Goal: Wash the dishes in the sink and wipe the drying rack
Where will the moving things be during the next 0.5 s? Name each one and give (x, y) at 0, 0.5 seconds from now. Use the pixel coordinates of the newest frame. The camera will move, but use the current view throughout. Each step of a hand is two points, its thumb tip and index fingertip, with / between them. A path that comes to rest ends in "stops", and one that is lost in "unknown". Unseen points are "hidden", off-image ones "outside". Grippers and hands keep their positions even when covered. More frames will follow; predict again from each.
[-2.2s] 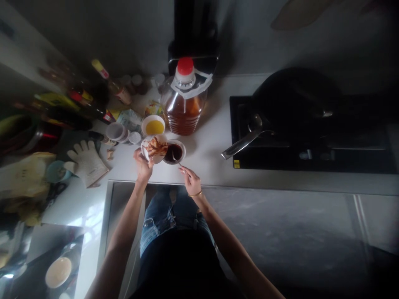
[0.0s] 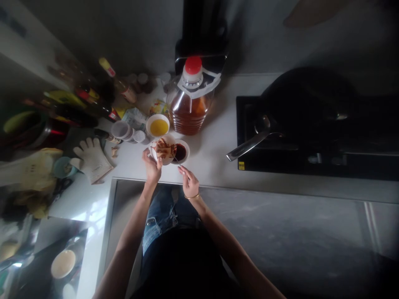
metal spoon: (176, 163) (191, 153)
right hand: (185, 173)/(179, 167) (206, 159)/(199, 159)

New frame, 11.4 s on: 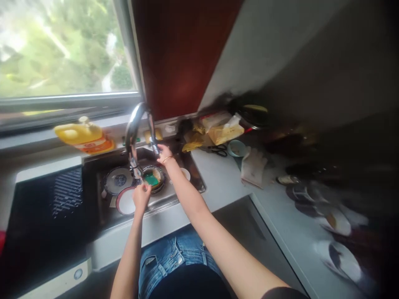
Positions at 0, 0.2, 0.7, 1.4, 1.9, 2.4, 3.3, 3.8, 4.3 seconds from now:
white bowl of dark sauce: (344, 262) (344, 262) (344, 262) (349, 264) (336, 254) outside outside outside outside
metal spoon: hidden (356, 282) (356, 282) (356, 282) (355, 274) outside outside outside outside
chrome faucet handle: hidden (165, 155) hidden hidden hidden (181, 229) hidden hidden hidden
left hand: (150, 186)/(150, 189) (156, 188)/(153, 184) (212, 193)/(207, 187) (334, 253)/(315, 241) (316, 253)/(306, 241) outside outside outside unknown

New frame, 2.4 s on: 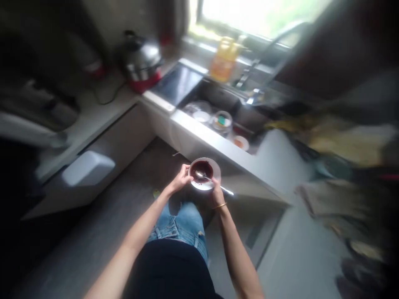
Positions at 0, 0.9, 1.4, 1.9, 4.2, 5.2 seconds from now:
white bowl of dark sauce: (204, 174) (93, 153) (89, 151) (89, 154) (87, 165) (80, 170)
metal spoon: (216, 184) (96, 150) (92, 146) (91, 150) hidden hidden
white trash bin lid: (89, 169) (89, 169) (80, 175) (41, 168) (41, 168) hidden
left hand: (194, 179)/(191, 171) (95, 179)/(93, 186) (99, 184)/(98, 190) unknown
right hand: (212, 177)/(212, 172) (94, 149)/(104, 148) (92, 148)/(99, 147) (91, 151)/(99, 150) unknown

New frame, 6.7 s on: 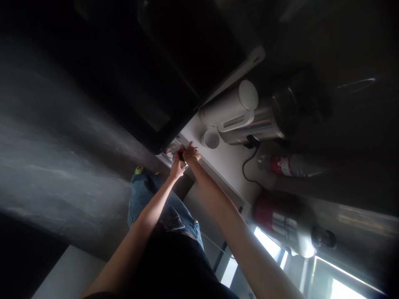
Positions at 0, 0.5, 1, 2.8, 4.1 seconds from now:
white bowl of dark sauce: (181, 156) (180, 156) (181, 156) (186, 155) (179, 146)
right hand: (185, 149)/(191, 146) (183, 149)/(188, 145) (187, 152)/(190, 149) (190, 157)/(191, 156) (183, 159)/(181, 156)

